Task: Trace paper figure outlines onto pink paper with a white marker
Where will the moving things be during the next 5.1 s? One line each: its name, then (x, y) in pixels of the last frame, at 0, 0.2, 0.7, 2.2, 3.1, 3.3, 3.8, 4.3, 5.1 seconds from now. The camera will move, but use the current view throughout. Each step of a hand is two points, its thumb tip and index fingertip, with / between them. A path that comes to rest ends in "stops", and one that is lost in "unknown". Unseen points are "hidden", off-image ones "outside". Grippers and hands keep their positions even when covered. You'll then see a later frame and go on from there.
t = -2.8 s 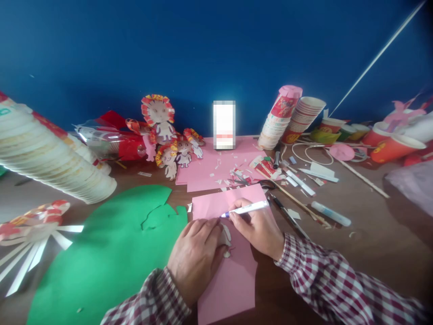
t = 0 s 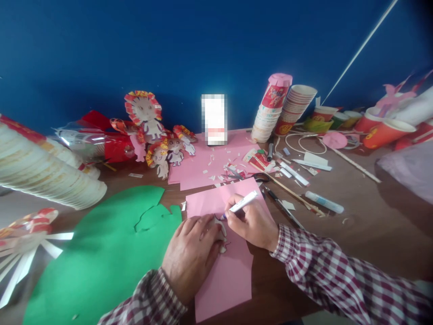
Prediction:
white marker with purple tip: (239, 205) (239, 205) (240, 205) (242, 204) (240, 202) (242, 198) (252, 202) (257, 205) (253, 206)
white paper figure cutout: (221, 233) (221, 233) (221, 233) (221, 233) (220, 231) (218, 232) (210, 255) (219, 264) (224, 220)
left hand: (218, 240)/(222, 228) (217, 240)/(222, 228) (217, 240)/(222, 227) (217, 240)/(221, 227) (218, 239)/(221, 227) (219, 242)/(221, 230) (207, 265)/(216, 254) (217, 278)/(227, 260) (229, 230)/(230, 219)
right hand: (228, 213)/(229, 216) (228, 214)/(229, 217) (230, 214)/(231, 218) (229, 209)/(228, 211) (227, 206)/(229, 212) (229, 202)/(229, 209) (238, 200)/(228, 194) (244, 204)/(234, 200) (241, 205)/(232, 201)

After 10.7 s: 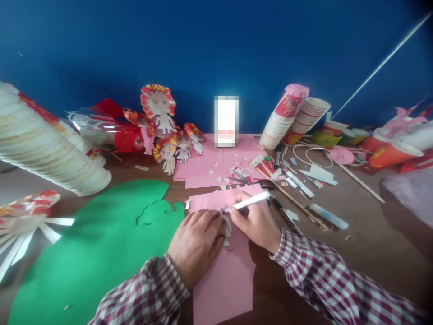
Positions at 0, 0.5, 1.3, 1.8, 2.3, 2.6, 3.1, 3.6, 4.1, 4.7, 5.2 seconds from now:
white marker with purple tip: (247, 202) (247, 202) (259, 204) (253, 205) stops
right hand: (232, 207)/(235, 212) (232, 209)/(236, 213) (240, 208)/(244, 210) (236, 211)/(237, 214) (237, 212)/(238, 215) (237, 212)/(238, 215) (238, 213)/(239, 216) (238, 214)/(240, 217) (239, 215)/(241, 218) stops

